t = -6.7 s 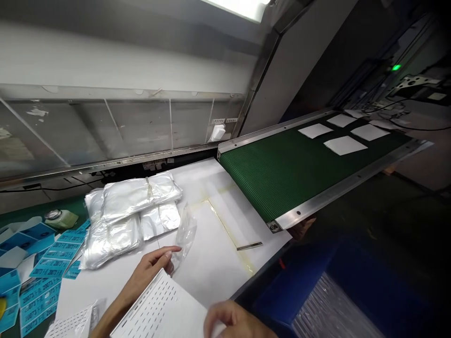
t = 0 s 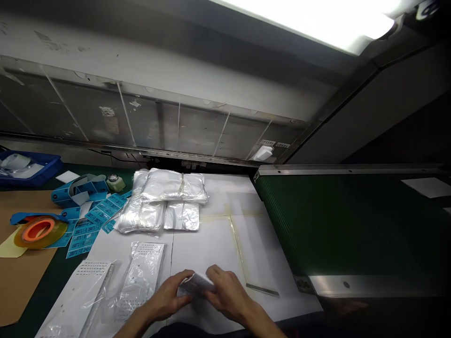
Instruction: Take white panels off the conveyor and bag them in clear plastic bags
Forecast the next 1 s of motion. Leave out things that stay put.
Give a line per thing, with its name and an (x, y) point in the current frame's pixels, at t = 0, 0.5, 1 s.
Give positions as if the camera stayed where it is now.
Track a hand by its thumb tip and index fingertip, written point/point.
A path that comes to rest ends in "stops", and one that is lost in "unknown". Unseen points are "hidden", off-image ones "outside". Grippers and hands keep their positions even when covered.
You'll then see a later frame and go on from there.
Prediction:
white slotted panel: (195, 286) (207, 278) (217, 272)
white slotted panel: (198, 283) (210, 274) (220, 268)
left hand: (191, 295)/(195, 276) (196, 224)/(193, 222) (191, 217)/(189, 218)

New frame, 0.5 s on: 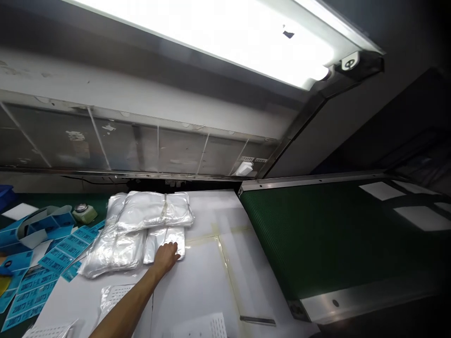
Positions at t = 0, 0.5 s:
white slotted panel: (195, 323) (206, 311)
white slotted panel: (197, 319) (209, 306)
left hand: (181, 252)/(178, 250) (175, 244)/(173, 246)

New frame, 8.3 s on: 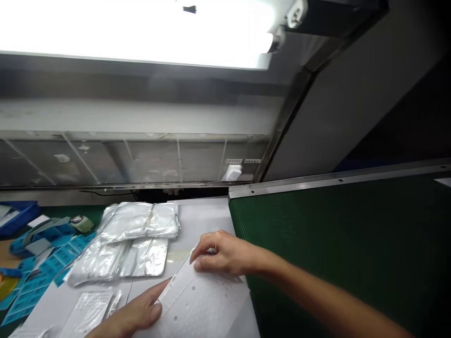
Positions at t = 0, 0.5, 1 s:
white slotted panel: (180, 291) outside outside
white slotted panel: (204, 302) outside outside
left hand: (162, 300)/(183, 280) outside outside
right hand: (196, 266)/(189, 264) outside/(144, 334) outside

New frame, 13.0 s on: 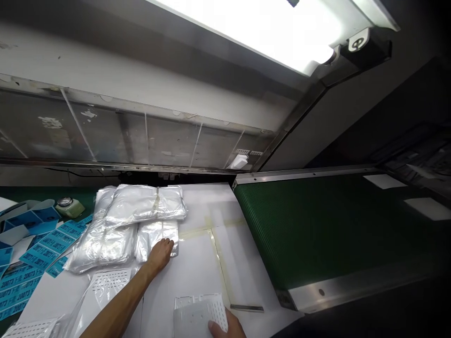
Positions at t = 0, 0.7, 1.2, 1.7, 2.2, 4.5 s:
white slotted panel: hidden (197, 321) (194, 324) (195, 326) (203, 313) (189, 312)
white slotted panel: hidden (198, 325) (196, 328) (197, 330) (205, 312) (191, 309)
clear plastic bag: (158, 240) (158, 240) (158, 239) (159, 240) (162, 241) (160, 268)
left hand: (174, 250)/(171, 249) (175, 250)/(171, 249) (174, 249)/(170, 249) (171, 244)/(167, 248) (173, 232)/(173, 235) (152, 292)/(146, 274)

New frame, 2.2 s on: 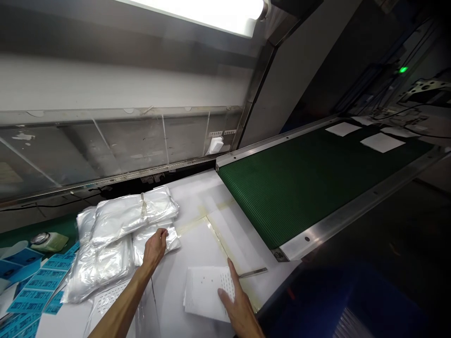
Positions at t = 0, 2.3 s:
white slotted panel: (208, 294) (190, 299)
white slotted panel: (210, 292) (192, 295)
clear plastic bag: (156, 244) (153, 270)
left hand: (165, 232)/(167, 234) (149, 295)/(142, 279)
right hand: (222, 288)/(229, 264) (207, 314)/(209, 288)

